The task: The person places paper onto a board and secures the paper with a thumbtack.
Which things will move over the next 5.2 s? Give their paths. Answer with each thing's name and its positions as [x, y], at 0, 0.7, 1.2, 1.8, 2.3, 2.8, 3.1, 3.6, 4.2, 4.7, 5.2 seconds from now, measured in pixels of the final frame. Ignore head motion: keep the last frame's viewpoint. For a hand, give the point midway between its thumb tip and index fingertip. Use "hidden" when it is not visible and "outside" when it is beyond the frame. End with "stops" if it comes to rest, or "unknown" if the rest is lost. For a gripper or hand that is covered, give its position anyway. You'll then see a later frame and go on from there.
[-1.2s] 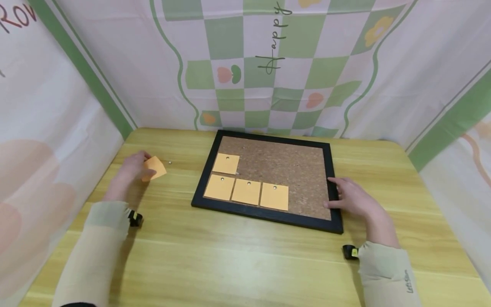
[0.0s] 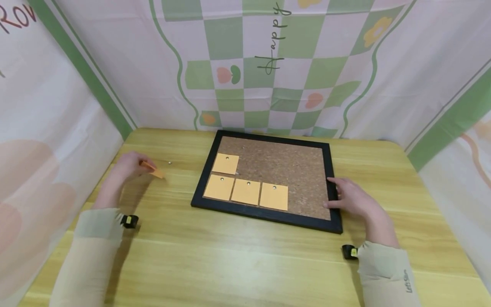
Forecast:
orange square paper note: [154, 171] [174, 158] [191, 165] [203, 162] [217, 165] [234, 165] [241, 165] [247, 165] [250, 167] stops
left hand: [163, 168] [178, 157] [194, 158] [206, 157] [223, 155] [239, 155] [247, 154] [255, 155] [259, 156] [259, 158] [259, 160]

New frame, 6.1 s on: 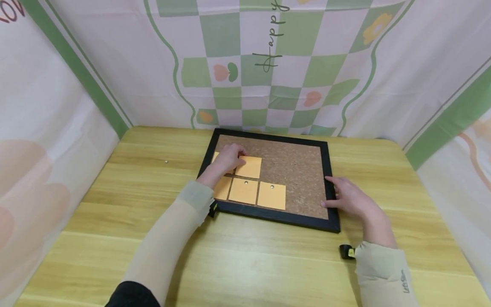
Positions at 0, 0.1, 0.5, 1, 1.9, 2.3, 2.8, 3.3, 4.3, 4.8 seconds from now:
left hand: [257, 159] [257, 159] [256, 158] [256, 160] [257, 162] [256, 163] [252, 167] [228, 159] [185, 156] [181, 160]
right hand: [333, 190] [333, 190] [329, 188] [294, 174] [265, 169] stops

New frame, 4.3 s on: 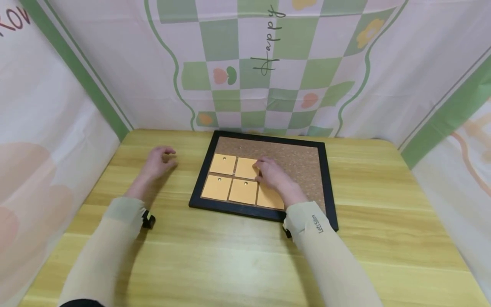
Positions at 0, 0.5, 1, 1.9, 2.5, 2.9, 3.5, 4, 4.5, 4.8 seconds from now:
small silver thumbtack: hidden hidden [168, 164] [176, 163] [180, 164] [186, 166] [193, 165] [203, 160] [213, 160] [222, 160]
left hand: [186, 157] [181, 161] [179, 163] [184, 162] [190, 161] [194, 164] [204, 161] [212, 159] [223, 160] [231, 161]

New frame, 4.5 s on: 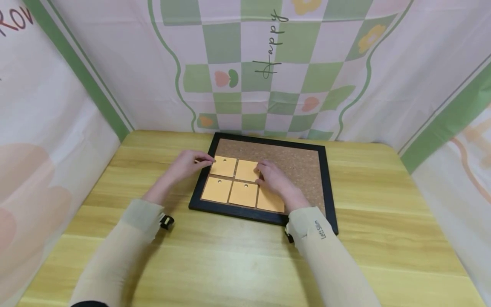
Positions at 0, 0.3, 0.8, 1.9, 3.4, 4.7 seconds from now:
small silver thumbtack: [214, 162] [223, 162] [236, 163] [250, 163] stops
left hand: [224, 162] [232, 163] [246, 163] [261, 162] stops

